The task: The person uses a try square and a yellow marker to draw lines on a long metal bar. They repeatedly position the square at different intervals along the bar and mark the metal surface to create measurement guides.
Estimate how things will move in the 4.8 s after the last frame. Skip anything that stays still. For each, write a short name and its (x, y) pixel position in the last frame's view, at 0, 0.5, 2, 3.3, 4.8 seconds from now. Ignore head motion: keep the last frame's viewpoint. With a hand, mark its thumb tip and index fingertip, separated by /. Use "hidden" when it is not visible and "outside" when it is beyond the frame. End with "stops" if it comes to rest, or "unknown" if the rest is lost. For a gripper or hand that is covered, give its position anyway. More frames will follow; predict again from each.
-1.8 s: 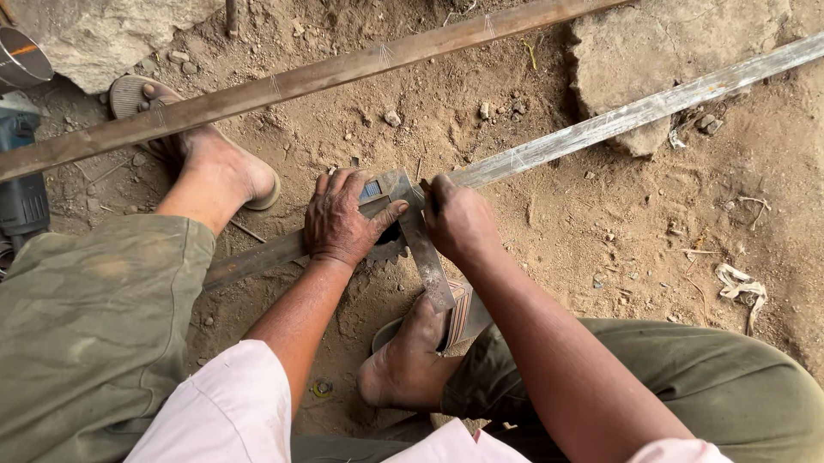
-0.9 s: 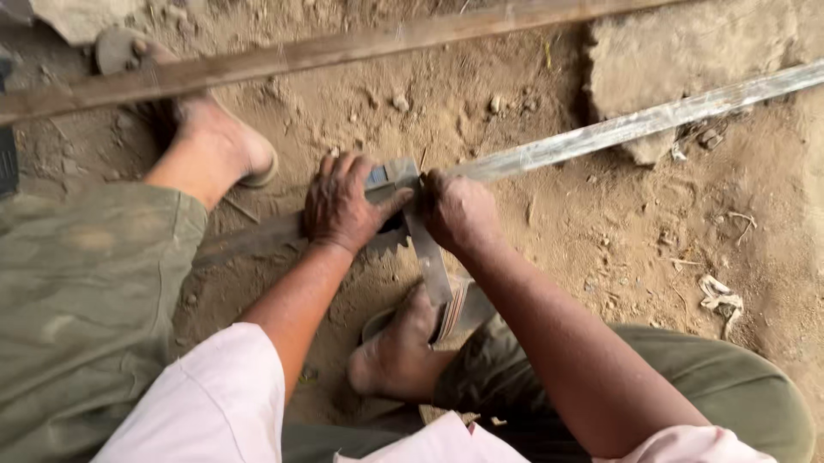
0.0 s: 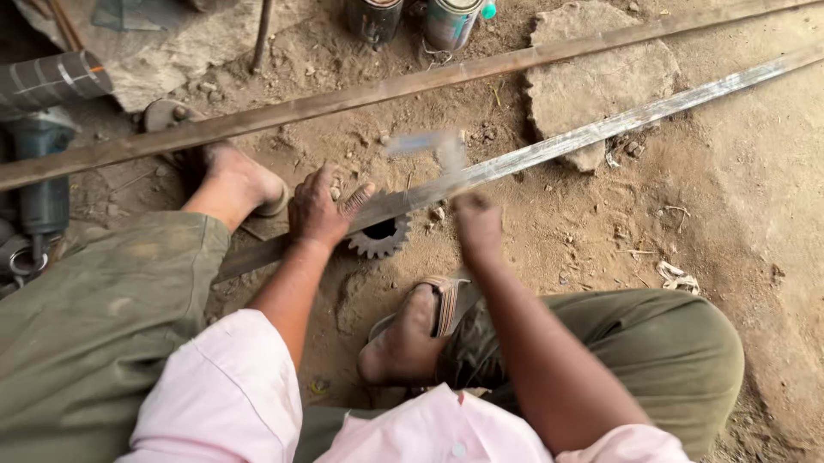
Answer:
steel try square: (448, 161) (609, 177) (406, 199) (400, 204) (401, 205)
small yellow marker: hidden hidden (460, 193) (412, 185) (435, 191)
long silvery metal bar: (489, 171) (502, 164) (485, 154) stops
left hand: (380, 203)/(337, 172) (355, 250)/(319, 214) (390, 185)/(372, 169) (399, 197)/(365, 174) (389, 187)/(364, 172)
right hand: (456, 195)/(452, 204) (593, 203)/(589, 205) (458, 193)/(452, 205) (409, 188)/(411, 189) (437, 201)/(437, 200)

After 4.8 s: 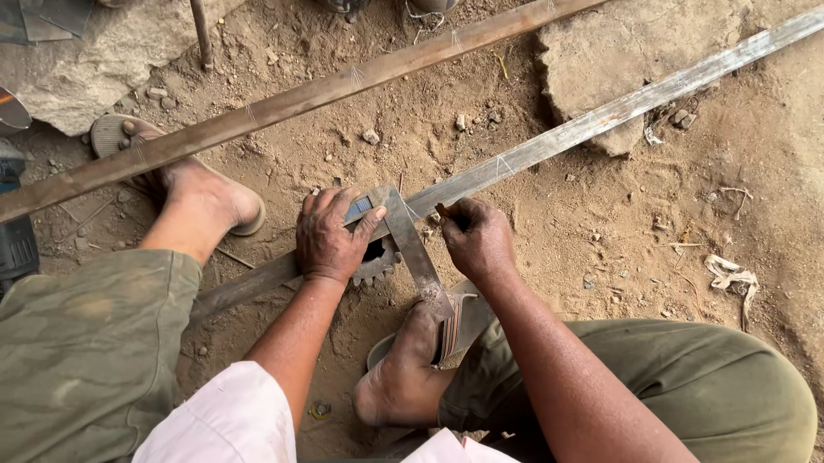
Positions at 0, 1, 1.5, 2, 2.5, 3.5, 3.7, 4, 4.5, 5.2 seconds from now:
steel try square: (403, 231) (404, 230) (402, 237) (402, 229) (662, 146) (419, 203) (421, 207) (421, 205) (420, 204) (421, 216)
small yellow marker: (443, 211) (427, 206) (423, 206) (420, 251) (657, 181) (428, 224) (428, 229) (429, 230) (428, 229) (444, 186)
left hand: (386, 213)/(357, 193) (395, 217)/(356, 191) (393, 223)/(354, 198) (391, 224)/(353, 197) (364, 263)/(304, 205) (400, 199)/(380, 172) (403, 199)/(384, 179) (403, 196)/(381, 176) (402, 194)/(381, 176) (410, 205)/(373, 177)
right hand: (446, 223)/(446, 221) (428, 214)/(428, 216) (415, 215)/(421, 219) (411, 252)/(417, 251) (634, 179)/(634, 181) (425, 230)/(427, 233) (426, 233)/(428, 237) (428, 235)/(429, 237) (427, 234)/(429, 238) (443, 195)/(444, 191)

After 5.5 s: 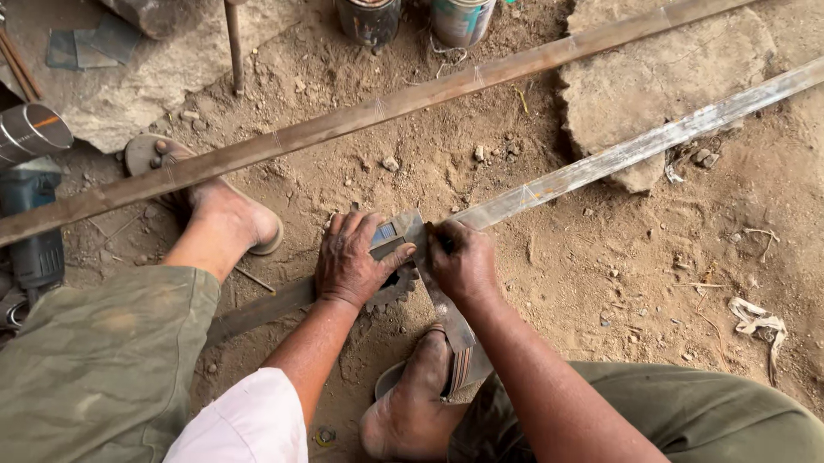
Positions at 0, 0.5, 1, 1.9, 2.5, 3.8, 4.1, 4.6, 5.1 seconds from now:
steel try square: (417, 250) (421, 274) (422, 265) (423, 262) (424, 265) (417, 272) (426, 271) (608, 188) (657, 215)
small yellow marker: (431, 230) (444, 239) (456, 248) (450, 241) (447, 241) hidden (454, 273) (603, 229) (636, 251)
long silvery metal bar: (521, 199) (521, 199) (521, 199) (521, 199) (521, 199) (521, 199) (521, 199) (552, 197) (546, 181)
left hand: (415, 248)/(378, 219) (412, 256)/(377, 225) (411, 255)/(373, 226) (414, 255)/(377, 224) (416, 255)/(378, 227) (409, 252)/(375, 224) (406, 257)/(372, 226) (390, 267)/(335, 213) (339, 308)/(291, 252)
right hand: (429, 235)/(430, 233) (424, 241)/(434, 246) (455, 255)/(457, 252) (453, 249)/(454, 247) (450, 250)/(451, 246) (421, 246)/(430, 246) (444, 286)/(452, 281) (592, 239)/(594, 237) (634, 249)/(631, 252)

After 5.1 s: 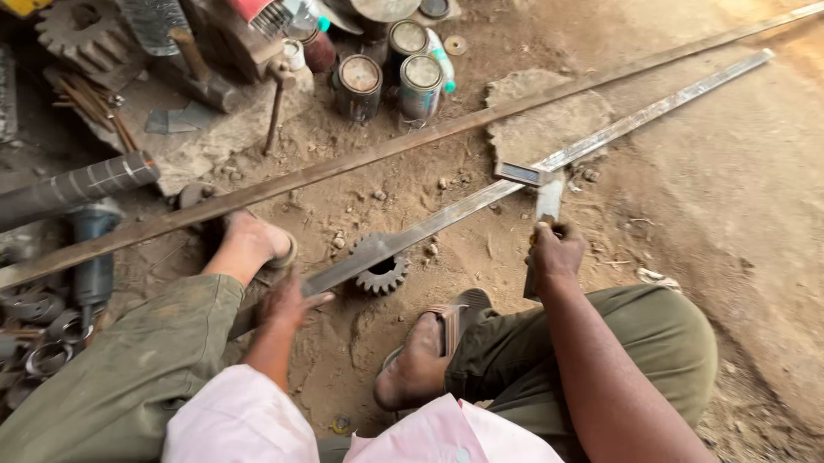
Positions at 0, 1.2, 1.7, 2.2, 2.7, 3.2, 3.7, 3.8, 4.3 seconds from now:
steel try square: (548, 199) (385, 247) (382, 243) (382, 243) (381, 243) (383, 251) (383, 259) (384, 251) (385, 252)
small yellow marker: (542, 226) (391, 264) (389, 262) (388, 263) (390, 263) (396, 236) (400, 251) (401, 250) (408, 244)
long silvery metal bar: (483, 198) (453, 195) stops
left hand: (333, 302)/(295, 263) (375, 235)/(352, 225) (372, 233)/(355, 219) (371, 233)/(355, 220) (371, 232)/(355, 219) (382, 243)/(353, 222) stops
right hand: (539, 224)/(540, 228) (389, 265)/(395, 271) (388, 267)/(394, 271) (387, 268)/(391, 272) (387, 267)/(391, 270) (401, 238)/(403, 237) (398, 245)/(400, 245) (393, 236)/(395, 237) (407, 250)/(412, 248)

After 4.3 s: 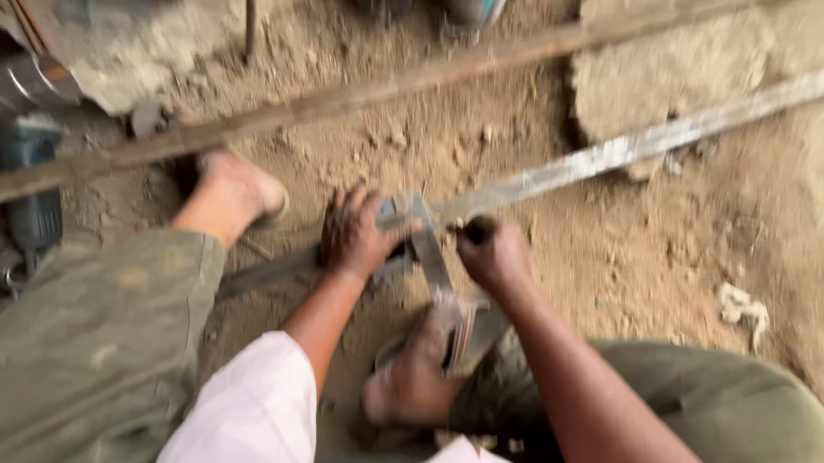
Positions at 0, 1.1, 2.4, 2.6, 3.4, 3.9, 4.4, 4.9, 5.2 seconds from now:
steel try square: (425, 239) (415, 237) (409, 227) (452, 189) (578, 201) (418, 232) stops
small yellow marker: (455, 229) (428, 207) hidden hidden (581, 222) (431, 251) stops
long silvery metal bar: (528, 184) (528, 184) (528, 184) (528, 184) (580, 179) (521, 180) stops
left hand: (417, 226)/(382, 193) (420, 227)/(386, 191) (410, 228)/(378, 192) (404, 232)/(359, 171) (350, 286)/(294, 220) (406, 223)/(386, 192) (407, 217)/(389, 196) (410, 221)/(384, 203) (415, 223)/(383, 203)
right hand: (452, 238)/(458, 233) (425, 213)/(429, 212) (424, 254)/(427, 250) (473, 219)/(474, 216) (575, 226)/(572, 225) (432, 257)/(432, 258) (428, 256)/(430, 261) stops

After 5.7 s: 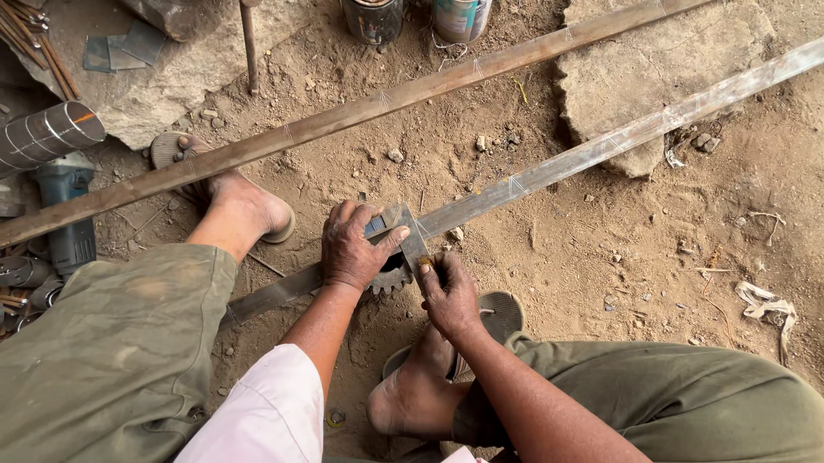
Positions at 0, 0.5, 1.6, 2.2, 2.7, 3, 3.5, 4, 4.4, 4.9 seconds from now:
steel try square: (412, 240) (412, 248) (410, 259) (407, 256) (409, 254) (407, 259) (404, 259) (408, 246) (482, 189) (753, 237)
small yellow marker: (424, 262) (446, 238) (416, 231) (456, 255) (446, 241) (416, 220) (420, 218) (435, 269) (499, 218) (719, 311)
long silvery metal bar: (518, 185) (518, 185) (518, 185) (518, 185) (518, 185) (518, 185) (518, 185) (518, 185) (518, 185) (491, 193)
left hand: (409, 232)/(379, 214) (409, 232)/(377, 217) (401, 236)/(371, 199) (402, 240)/(373, 216) (404, 239)/(375, 218) (403, 238)/(374, 218) (399, 240)/(368, 220) (400, 235)/(372, 208) (254, 233)/(246, 195) (198, 263)/(186, 229)
right hand: (422, 267)/(426, 270) (441, 247)/(444, 246) (415, 242)/(423, 240) (458, 264)/(460, 261) (450, 252)/(453, 251) (414, 226)/(420, 228) (416, 234)/(422, 231) (427, 272)/(431, 268) (492, 223)/(490, 220) (743, 294)/(738, 289)

